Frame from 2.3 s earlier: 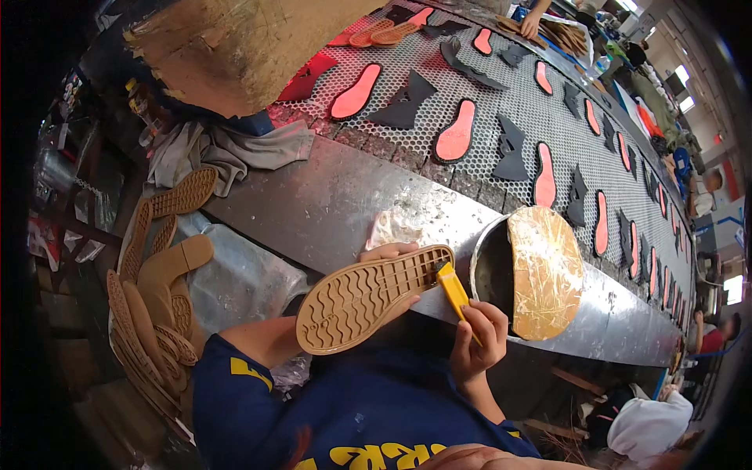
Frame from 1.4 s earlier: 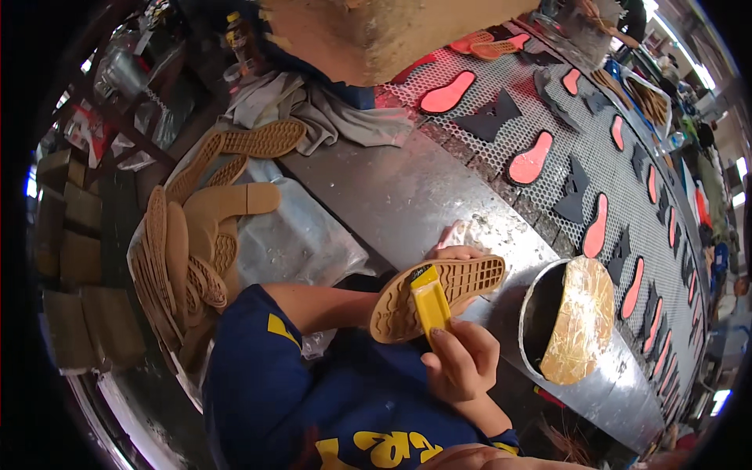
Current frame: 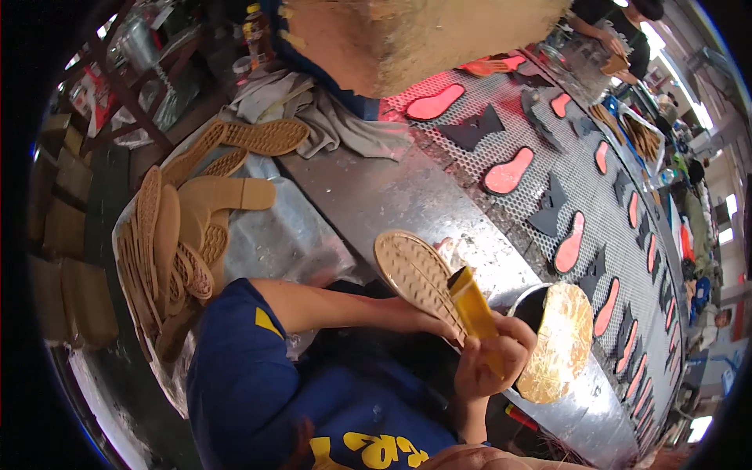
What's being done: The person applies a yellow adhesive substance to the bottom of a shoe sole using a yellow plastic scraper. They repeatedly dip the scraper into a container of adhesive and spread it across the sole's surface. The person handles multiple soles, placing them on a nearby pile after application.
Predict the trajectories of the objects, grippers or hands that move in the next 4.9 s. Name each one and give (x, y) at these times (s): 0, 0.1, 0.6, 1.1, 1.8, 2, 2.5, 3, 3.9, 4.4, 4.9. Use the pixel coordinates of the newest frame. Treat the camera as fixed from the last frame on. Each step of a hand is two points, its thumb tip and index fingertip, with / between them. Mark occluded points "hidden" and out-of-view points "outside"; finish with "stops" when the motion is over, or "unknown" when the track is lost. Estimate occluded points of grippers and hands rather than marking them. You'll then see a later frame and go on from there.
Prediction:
tan rubber shoe sole: (425, 286) (442, 277) (453, 290) (458, 298) (465, 298) (454, 306) (620, 178) (589, 185) stops
yellow plastic scraper brush: (474, 309) (501, 302) (502, 294) (519, 304) (472, 338) (517, 336) (535, 367) (536, 356) (530, 351) stops
tan rubber shoe sole: (221, 195) (221, 195) (221, 195) (221, 195) (221, 195) (221, 195) (221, 195) (221, 195) (323, 195) (366, 207) (372, 205)
left hand: (452, 329)/(467, 311) (454, 307)/(469, 299) (450, 278)/(481, 299) (465, 281)/(491, 303) (466, 284)/(493, 302) (466, 290)/(484, 308) (615, 205)/(612, 184) (380, 229)/(388, 175) (388, 238)/(376, 246) (375, 261)/(367, 243) (390, 272)/(370, 227)
right hand: (471, 338)/(487, 336) (499, 329)/(512, 326) (499, 320)/(502, 310) (515, 321)/(518, 316) (482, 347)/(488, 345) (524, 354)/(528, 349) (533, 385)/(540, 384) (533, 372)/(547, 361) (529, 366)/(538, 357) (526, 367)/(532, 363) (526, 366)/(534, 362)

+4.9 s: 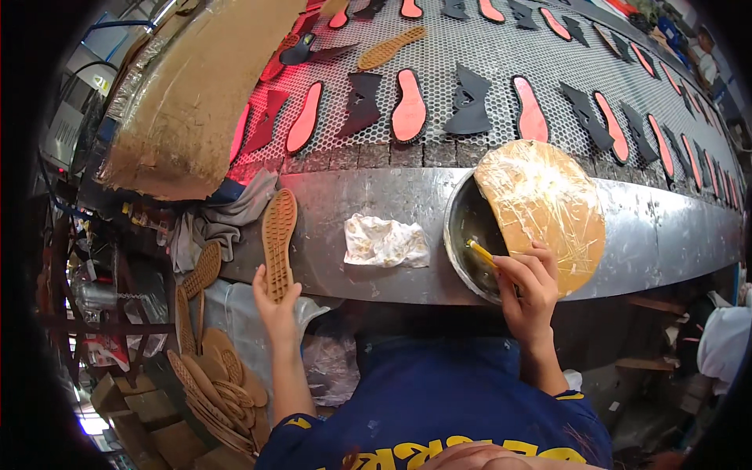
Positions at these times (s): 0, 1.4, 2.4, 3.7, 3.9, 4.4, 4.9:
yellow plastic scraper brush: (484, 255) (453, 218) (376, 217) (365, 326) (366, 325) (405, 287) (517, 243)
tan rubber shoe sole: (278, 244) (345, 249) (350, 261) (296, 262) (294, 264) (291, 270) (282, 282)
left hand: (296, 284)/(264, 264) (334, 330)/(374, 268) (337, 352)/(389, 291) (312, 318)/(383, 256) (304, 315)/(381, 256) (307, 299)/(376, 258) (365, 313)/(355, 252)
right hand: (499, 271)/(499, 261) (503, 288)/(489, 251) (389, 292)/(396, 249) (402, 369)/(404, 350) (407, 351)/(405, 338) (459, 299)/(445, 284) (541, 256)/(532, 240)

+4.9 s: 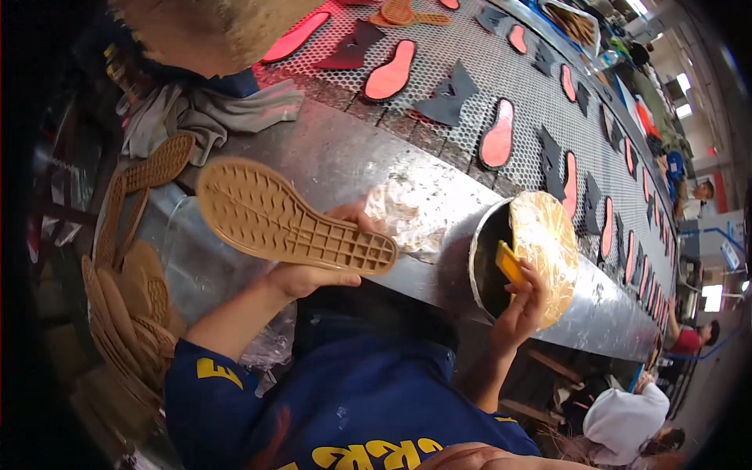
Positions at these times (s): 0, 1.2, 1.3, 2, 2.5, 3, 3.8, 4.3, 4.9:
yellow plastic scraper brush: (510, 266) (413, 283) (418, 277) (401, 298) (444, 287) (454, 297) (471, 292) (474, 316) (478, 329)
tan rubber shoe sole: (294, 223) (311, 269) (314, 268) (333, 276) (344, 281) (357, 283) (372, 295) (388, 306) (410, 320)
left hand: (359, 286)/(368, 216) (396, 280)/(399, 236) (398, 282)/(398, 236) (414, 288)/(402, 241) (424, 293)/(422, 247) (440, 294)/(430, 250) (450, 298)/(449, 262) (453, 306)/(454, 266) (462, 308)/(466, 270)
right hand: (527, 283)/(523, 267) (425, 342)/(430, 307) (422, 335)/(430, 304) (423, 357)/(425, 322) (450, 332)/(460, 310) (462, 336)/(471, 316) (481, 326)/(485, 311) (483, 351)/(491, 330) (482, 364)/(495, 342)

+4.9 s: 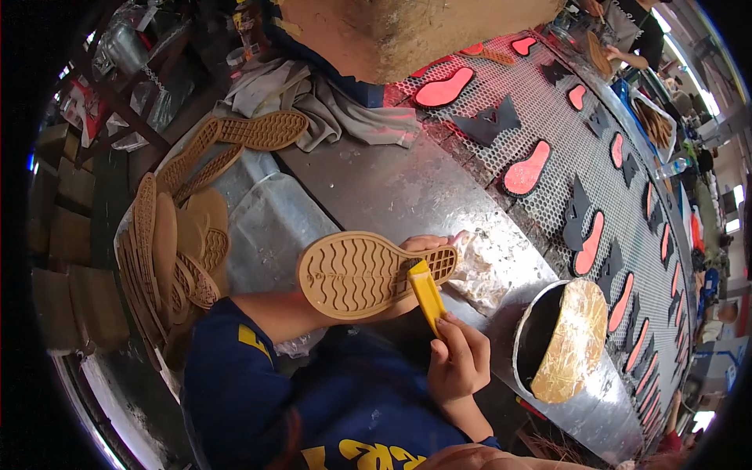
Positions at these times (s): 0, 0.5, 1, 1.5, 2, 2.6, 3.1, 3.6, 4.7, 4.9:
yellow plastic scraper brush: (428, 297) (414, 317) (387, 333) (530, 331) (553, 354) (582, 333) (467, 335) (464, 352) (506, 379) (513, 379)
tan rubber shoe sole: (376, 274) (391, 292) (397, 291) (400, 256) (409, 273) (425, 291) (426, 297) (433, 310) (448, 325) (451, 326)
left hand: (430, 290)/(441, 247) (432, 276)/(445, 256) (443, 293)/(460, 278) (452, 314)/(456, 270) (459, 339)/(470, 291) (470, 355)/(484, 311) (469, 363)/(494, 335) (474, 373)/(498, 346) (485, 387)/(506, 363) (487, 389)/(508, 366)
right hand: (419, 337)/(441, 320) (394, 377)/(424, 347) (376, 420)/(398, 379) (546, 364)/(548, 363) (562, 359)/(563, 349) (613, 395)/(601, 361) (506, 411)/(498, 363) (496, 425)/(492, 379) (527, 444)/(522, 392) (529, 445)/(524, 395)

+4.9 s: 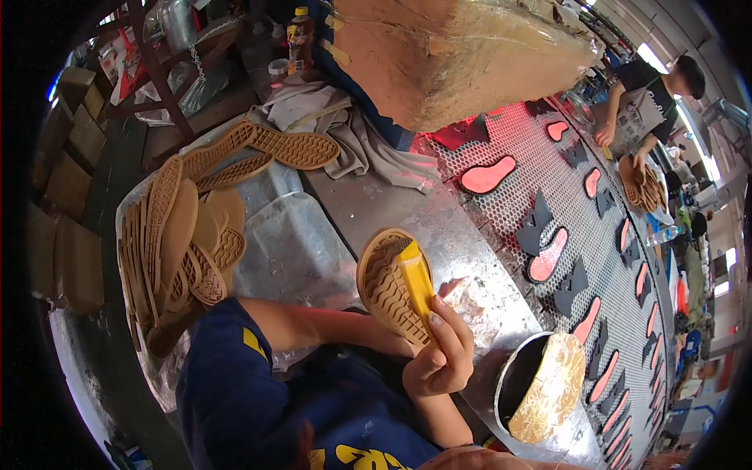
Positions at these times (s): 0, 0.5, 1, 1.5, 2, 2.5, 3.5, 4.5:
yellow plastic scraper brush: (417, 282) (412, 289) (412, 310) (508, 332) (452, 344) (506, 349) (507, 313) (453, 271)
tan rubber shoe sole: (398, 289) (403, 296) (406, 294) (448, 321) (442, 333) (456, 350) (484, 329) (568, 383)
crumpled white rag: (472, 311) (472, 311) (472, 311) (472, 311) (472, 311) (472, 311) (472, 311) (502, 433)
left hand: (424, 360)/(447, 341) (426, 365)/(447, 346) (426, 371)/(446, 352) (409, 368)/(459, 348) (424, 306)/(447, 350) (447, 315)/(472, 355) (464, 338)/(499, 324) (579, 372)/(583, 361)
right hand: (430, 361)/(434, 316) (427, 369)/(431, 327) (455, 365)/(446, 338) (525, 380)/(526, 346) (478, 365)/(482, 358) (508, 372)/(513, 363) (504, 351)/(527, 334) (499, 439)/(500, 440)

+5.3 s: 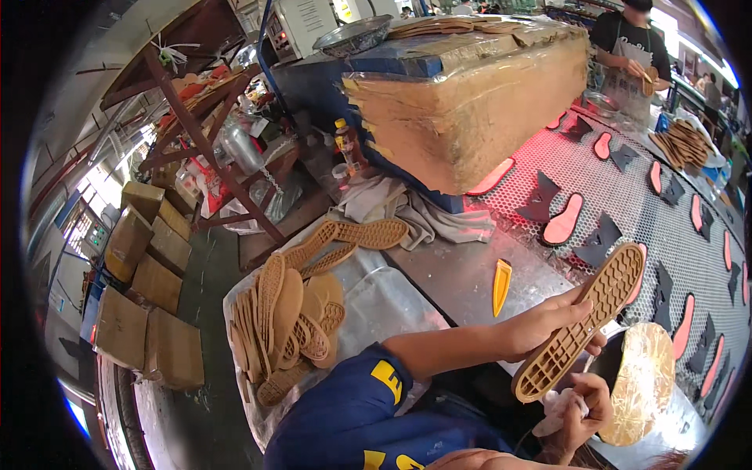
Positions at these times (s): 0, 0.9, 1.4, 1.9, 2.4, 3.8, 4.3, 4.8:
tan rubber shoe sole: (580, 323) (584, 335) (586, 330) (579, 317) (573, 280) (564, 278) stops
crumpled white rag: (559, 411) (595, 372) (589, 375) (567, 391) (552, 385) (532, 363) stops
left hand: (588, 299)/(607, 287) (591, 317)/(609, 300) (588, 315)/(605, 291) (580, 305)/(595, 284) (565, 268)/(577, 251) (546, 255)/(579, 271) (552, 258)/(581, 274) (554, 257)/(580, 269)
right hand: (572, 396)/(573, 396) (585, 373)/(594, 360) (571, 378)/(589, 363) (544, 399)/(568, 380) (538, 394)/(556, 374) (537, 359)/(538, 354) (532, 363)/(535, 356) (531, 365)/(535, 358)

